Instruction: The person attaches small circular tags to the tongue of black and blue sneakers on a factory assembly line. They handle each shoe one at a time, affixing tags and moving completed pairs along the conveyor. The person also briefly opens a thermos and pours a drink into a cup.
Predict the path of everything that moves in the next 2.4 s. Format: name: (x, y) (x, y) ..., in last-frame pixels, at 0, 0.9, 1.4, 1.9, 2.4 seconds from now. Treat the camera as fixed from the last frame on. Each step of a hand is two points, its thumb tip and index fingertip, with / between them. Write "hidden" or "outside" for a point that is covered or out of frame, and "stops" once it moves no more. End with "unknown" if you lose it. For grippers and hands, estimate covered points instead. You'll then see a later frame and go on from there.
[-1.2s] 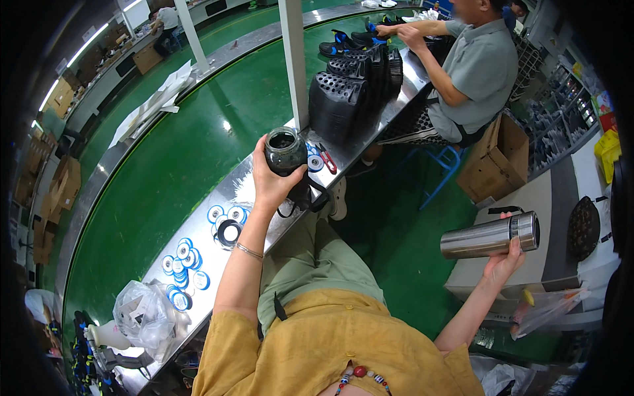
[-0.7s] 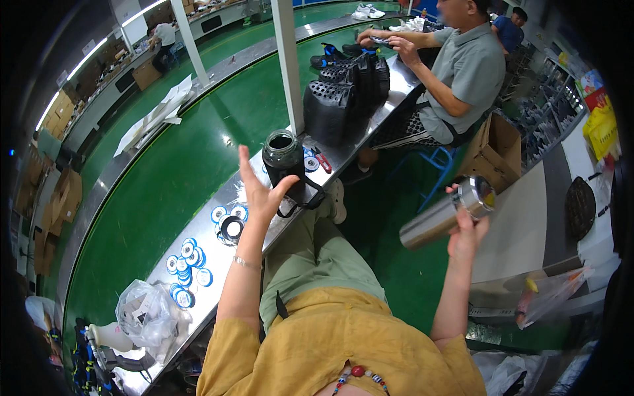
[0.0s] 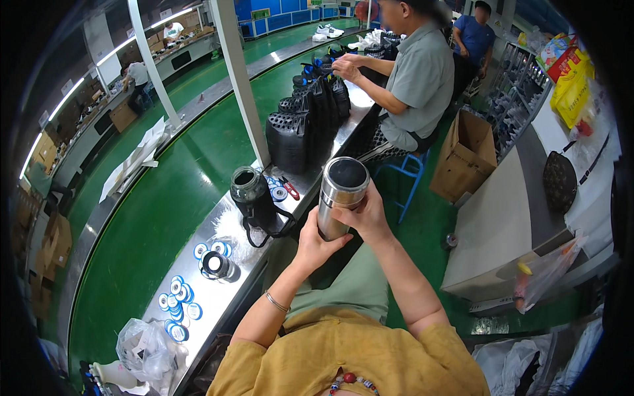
stainless steel thermos: (340, 198) (329, 182) (324, 172) (324, 169) (325, 164)
left hand: (350, 238)/(327, 204) (338, 174)/(341, 138) (334, 152)/(317, 139) (338, 156)/(316, 133) (330, 158)/(324, 124)
right hand: (335, 212)/(343, 176) (314, 205)/(324, 172) (305, 191)/(319, 161) (309, 189)/(321, 162) (311, 183)/(324, 156)

